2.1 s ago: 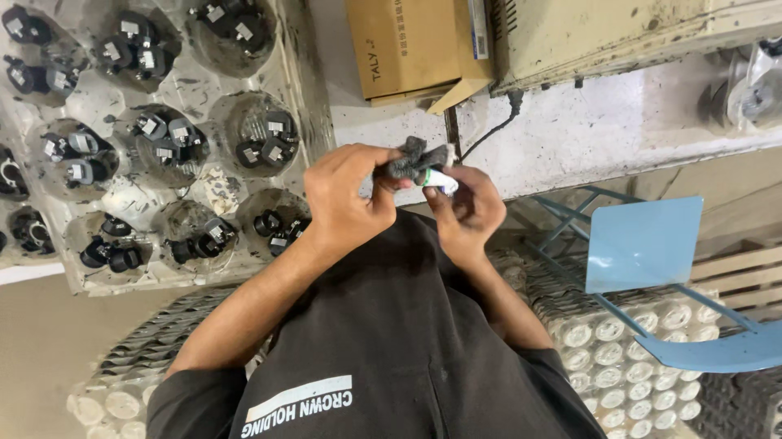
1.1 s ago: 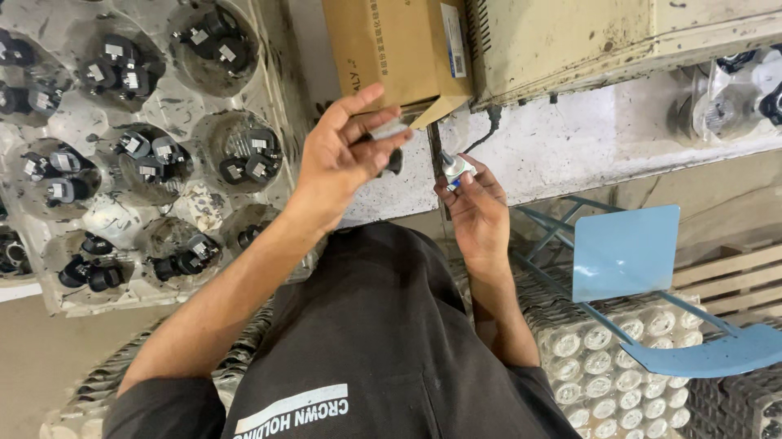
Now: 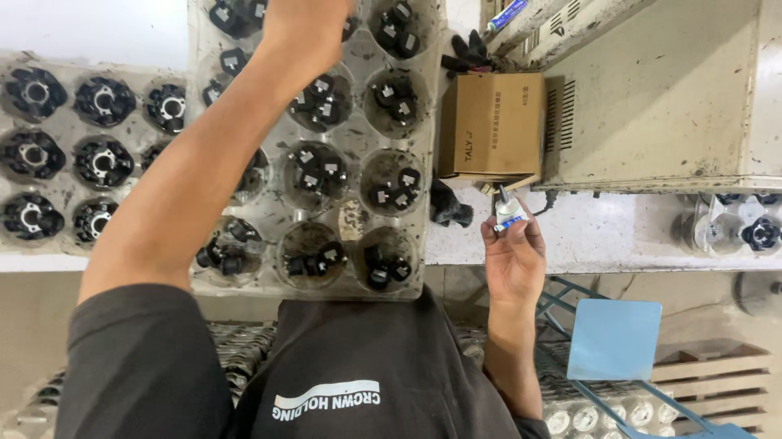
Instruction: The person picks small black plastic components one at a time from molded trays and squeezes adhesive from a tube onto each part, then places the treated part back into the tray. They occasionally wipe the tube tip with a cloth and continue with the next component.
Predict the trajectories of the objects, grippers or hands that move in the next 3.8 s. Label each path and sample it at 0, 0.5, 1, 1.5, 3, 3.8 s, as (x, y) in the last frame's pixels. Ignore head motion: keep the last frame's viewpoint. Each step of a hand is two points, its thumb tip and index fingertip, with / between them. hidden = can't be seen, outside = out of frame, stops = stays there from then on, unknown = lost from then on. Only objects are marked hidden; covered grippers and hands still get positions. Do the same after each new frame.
white adhesive tube: (508, 213) (493, 232) (361, 235) (334, 242) (327, 225) (323, 217)
small black plastic component: hidden hidden (284, 208) (257, 214) (277, 219) (274, 215)
right hand: (523, 225)/(518, 203) (500, 247)/(503, 226) (355, 248)/(383, 232) (328, 252)/(349, 239) (321, 234)/(351, 225) (322, 224)/(345, 214)

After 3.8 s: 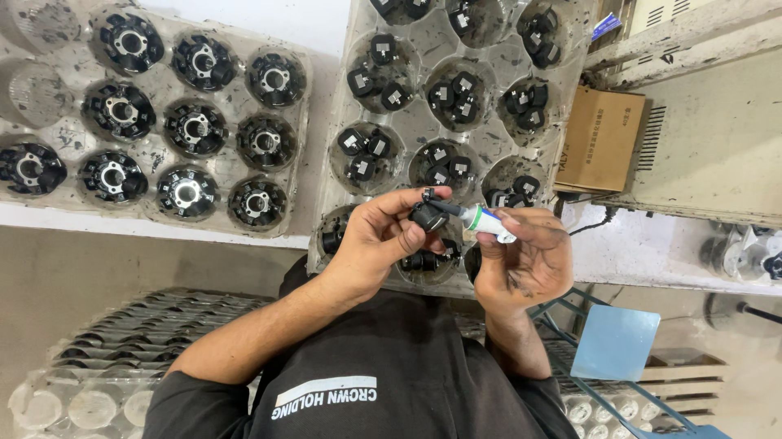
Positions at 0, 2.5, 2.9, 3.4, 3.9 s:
white adhesive tube: (485, 222) (578, 249) (556, 256) (515, 277) (503, 274)
small black plastic component: hidden hidden (472, 212) (449, 230) (448, 233)
left hand: (421, 228)/(436, 194) (546, 83)/(530, 67) (475, 234)/(484, 179) (448, 245)/(452, 211) (451, 247)/(452, 212)
right hand: (482, 228)/(514, 223) (580, 262)/(602, 253) (552, 274)/(581, 268) (507, 290)/(537, 298) (499, 283)/(522, 295)

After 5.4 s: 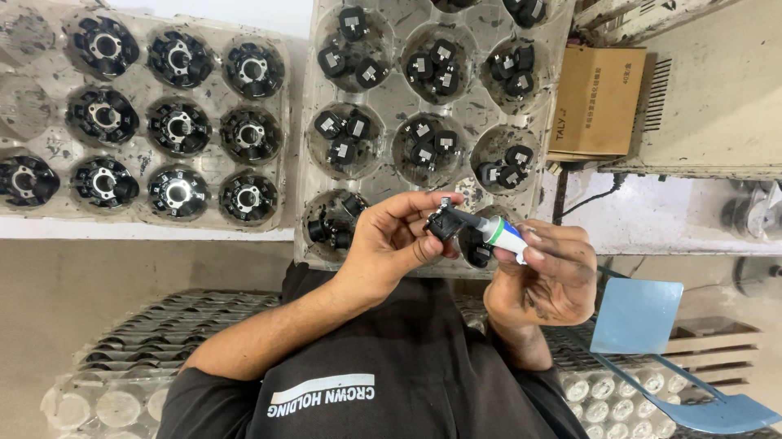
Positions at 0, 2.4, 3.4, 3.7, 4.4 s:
white adhesive tube: (505, 237) (609, 226) (495, 242) (477, 238) (464, 228)
small black plastic component: hidden (494, 25) (422, 203) (410, 206) (394, 198)
left hand: (437, 241)/(448, 200) (491, 51)/(488, 27) (424, 215)/(416, 179) (407, 221)/(405, 182) (400, 219)/(390, 173)
right hand: (500, 245)/(533, 253) (603, 236)/(633, 225) (489, 256)/(527, 251) (472, 242)/(506, 245) (457, 233)/(488, 232)

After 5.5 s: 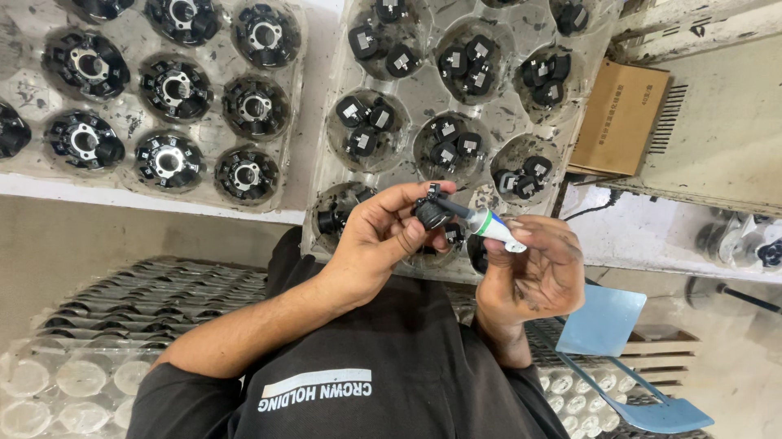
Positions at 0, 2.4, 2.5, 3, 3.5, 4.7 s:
white adhesive tube: (492, 227) (649, 254) (636, 249) (551, 242) (524, 255) (499, 266)
small black plastic component: hidden hidden (574, 107) (472, 212) (447, 213) (433, 228)
right hand: (489, 234)/(525, 232) (647, 266)/(672, 256) (633, 261)/(658, 253) (543, 255)/(578, 248) (517, 270)/(553, 263) (491, 265)/(522, 277)

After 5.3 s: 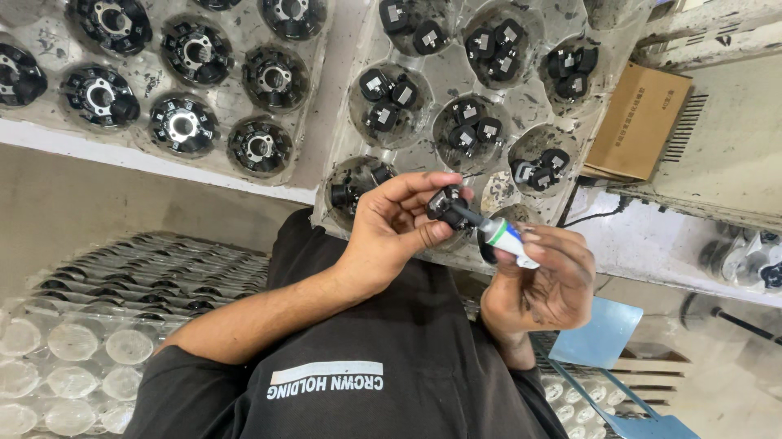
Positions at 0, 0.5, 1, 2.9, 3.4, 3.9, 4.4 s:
white adhesive tube: (506, 238) (512, 232) (514, 225) (621, 251) (576, 233) (534, 248) (519, 238)
small black plastic component: hidden hidden hidden hidden (484, 99) (471, 189) (463, 190)
right hand: (499, 243)/(535, 250) (505, 234)/(538, 243) (509, 222)/(541, 231) (616, 262)/(646, 256) (565, 237)/(598, 244) (524, 254)/(559, 262) (521, 235)/(542, 248)

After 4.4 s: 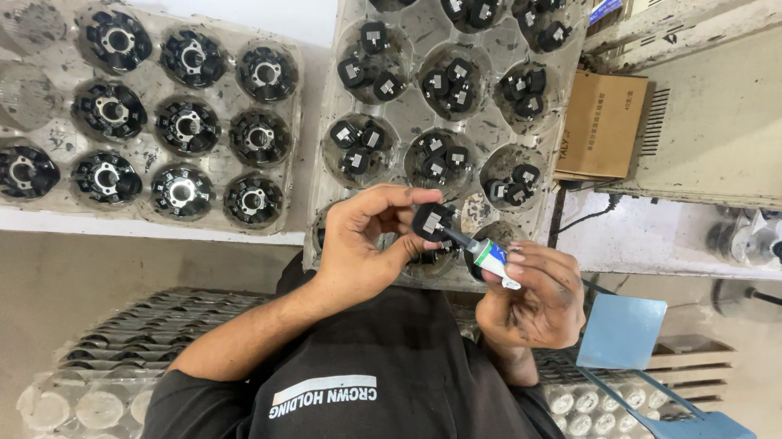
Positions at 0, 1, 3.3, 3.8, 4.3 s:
white adhesive tube: (491, 257) (513, 247) (622, 196) (589, 170) (551, 139)
right hand: (493, 254)/(513, 264) (511, 258)/(547, 256) (620, 203)/(650, 205) (587, 178)/(622, 171) (547, 150)/(584, 130)

